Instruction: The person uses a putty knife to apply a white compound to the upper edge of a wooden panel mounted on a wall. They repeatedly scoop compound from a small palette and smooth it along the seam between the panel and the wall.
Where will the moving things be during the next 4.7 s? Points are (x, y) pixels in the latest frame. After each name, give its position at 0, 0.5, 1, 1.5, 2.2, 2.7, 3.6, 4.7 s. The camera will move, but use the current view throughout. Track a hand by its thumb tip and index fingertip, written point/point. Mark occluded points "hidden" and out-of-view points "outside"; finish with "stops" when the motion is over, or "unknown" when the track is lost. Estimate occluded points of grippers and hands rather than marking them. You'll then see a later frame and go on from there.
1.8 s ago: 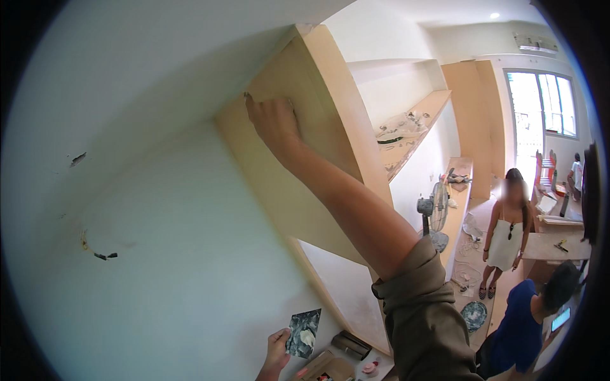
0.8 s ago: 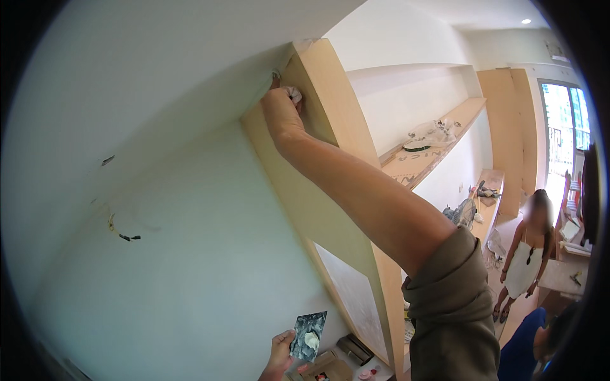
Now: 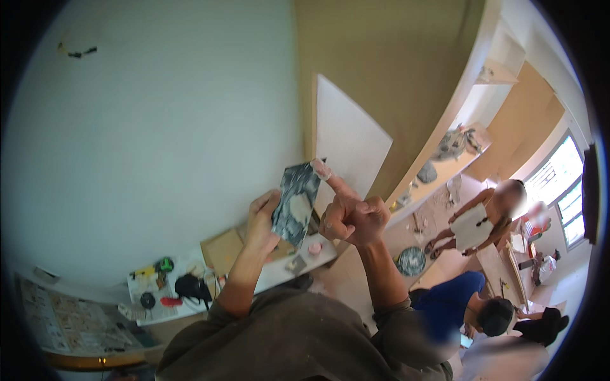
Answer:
dark putty-smeared metal palette: (296, 203) (302, 224) (302, 217) (312, 231) (323, 216) (334, 204) (328, 200) (327, 210)
left hand: (276, 191)/(288, 193) (282, 210)/(293, 215) (284, 204)/(296, 209) (291, 213)/(303, 217) (304, 202)/(315, 207) (310, 186)/(311, 202) (305, 185)/(306, 200) (310, 201)/(315, 206)
right hand: (364, 211)/(311, 166) (331, 264)/(304, 217) (338, 265)/(320, 226) (322, 257)/(320, 216) (340, 245)/(341, 209) (363, 232)/(360, 195) (358, 244)/(350, 222) outside

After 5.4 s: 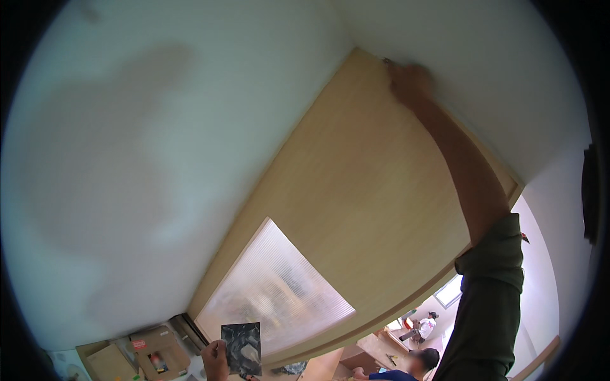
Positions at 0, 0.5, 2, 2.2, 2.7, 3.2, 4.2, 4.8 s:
dark putty-smeared metal palette: (242, 348) (235, 345) (232, 342) (229, 339) (243, 339) (246, 350) (243, 346) (247, 351)
left hand: (222, 343)/(225, 347) (216, 339)/(219, 341) (209, 338)/(211, 338) (209, 337)/(212, 338) (219, 333)/(223, 342) (224, 344)/(230, 348) (223, 335)/(226, 342) (227, 340)/(231, 348)
right hand: (395, 80)/(392, 68) (400, 80)/(396, 65) (409, 95)/(408, 75) (413, 99)/(412, 80) (468, 151)/(463, 128) (415, 161)/(400, 141) (476, 119)/(471, 93) (459, 99)/(453, 71)

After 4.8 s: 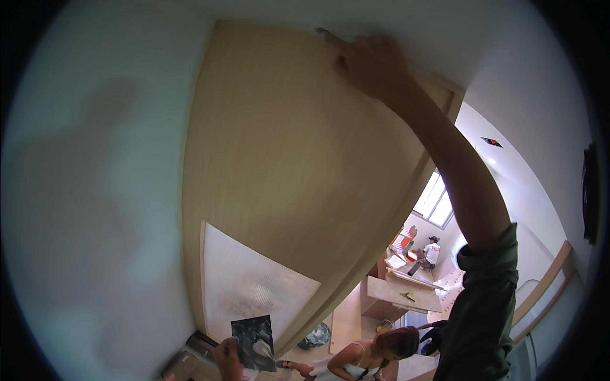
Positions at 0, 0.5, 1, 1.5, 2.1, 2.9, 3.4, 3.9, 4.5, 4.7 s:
dark putty-smeared metal palette: (254, 343) (255, 344) (260, 347) (255, 342) (255, 339) (241, 339) (242, 343) (148, 373) outside (197, 378)
left hand: (233, 341)/(240, 346) (232, 340)/(240, 345) (236, 341)/(245, 348) (237, 335)/(244, 341) (237, 332)/(242, 340) (225, 327)/(228, 338) (223, 329)/(223, 341) (131, 375)/(138, 375) outside (183, 369)/(187, 373)
right hand: (343, 58)/(329, 33) (373, 71)/(363, 40) (336, 35)/(325, 14) (329, 74)/(311, 48) (297, 85)/(287, 56) (347, 312)/(319, 296) (303, 340)/(305, 331) (260, 365)/(252, 365) outside outside

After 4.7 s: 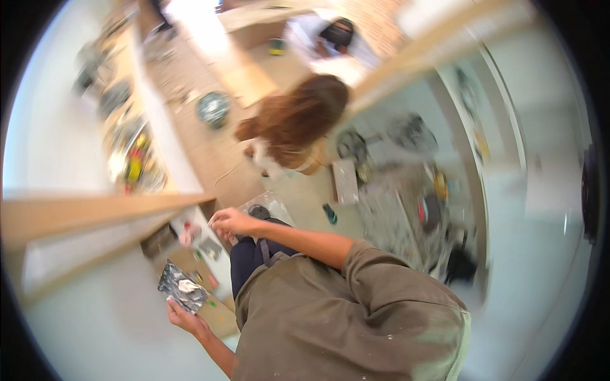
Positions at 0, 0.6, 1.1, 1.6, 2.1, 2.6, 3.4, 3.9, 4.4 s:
dark putty-smeared metal palette: (183, 287) (205, 235) (292, 239) (303, 242) (264, 228) (258, 237) (268, 239) (227, 266) (211, 287)
left hand: (170, 300)/(176, 294) (185, 226)/(193, 231) (284, 222)/(284, 234) (297, 226)/(294, 236) (258, 213)/(259, 221) (235, 226)/(238, 238) (249, 262)/(253, 255) (221, 289)/(231, 282) (201, 308)/(203, 297)
right hand: (216, 224)/(213, 225) (287, 293)/(288, 292) (284, 302)/(284, 301) (290, 304)/(290, 302) (286, 314)/(289, 314) (304, 282)/(309, 277) (319, 227)/(308, 223) (261, 243)/(254, 243) (230, 269)/(217, 269)

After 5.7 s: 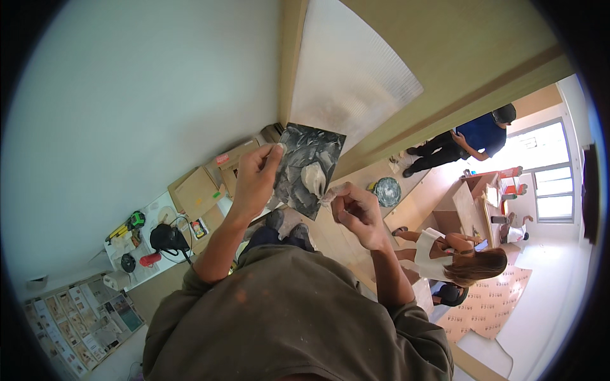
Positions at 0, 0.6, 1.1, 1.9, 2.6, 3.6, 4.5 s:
dark putty-smeared metal palette: (308, 170) (309, 164) (304, 168) (297, 160) (307, 161) (302, 157) (312, 161)
left hand: (277, 148)/(278, 167) (288, 150)/(290, 164) (285, 153)/(291, 164) (278, 148)/(285, 154) (285, 148)/(290, 154) (280, 144)/(288, 149) (291, 146)/(294, 156)

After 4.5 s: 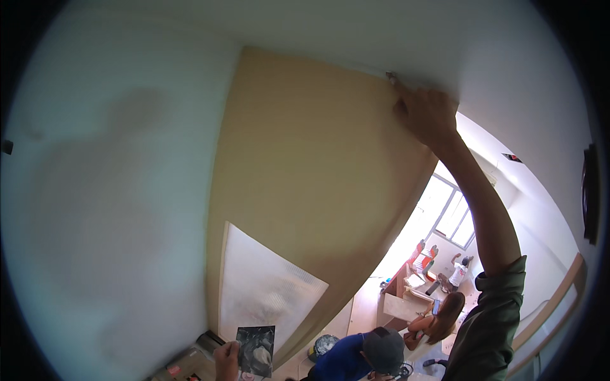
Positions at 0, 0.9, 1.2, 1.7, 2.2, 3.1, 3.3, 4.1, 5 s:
dark putty-smeared metal palette: (255, 350) (250, 348) (235, 351) (249, 348) (252, 344) (269, 348) (275, 346) (292, 341) (284, 340)
left hand: (236, 344)/(240, 350) (231, 343)/(236, 350) (216, 345)/(222, 348) (228, 342)/(232, 350) (233, 338)/(238, 345) (248, 341)/(252, 347) (256, 336)/(255, 346) (267, 330)/(273, 340) (260, 337)/(270, 346)
right hand: (402, 107)/(392, 82) (373, 85)/(362, 64) (359, 87)/(346, 62) (396, 101)/(388, 75) (394, 96)/(382, 72) (430, 118)/(428, 95) (431, 166)/(430, 134) (324, 351)/(309, 330) (328, 348)/(310, 343)

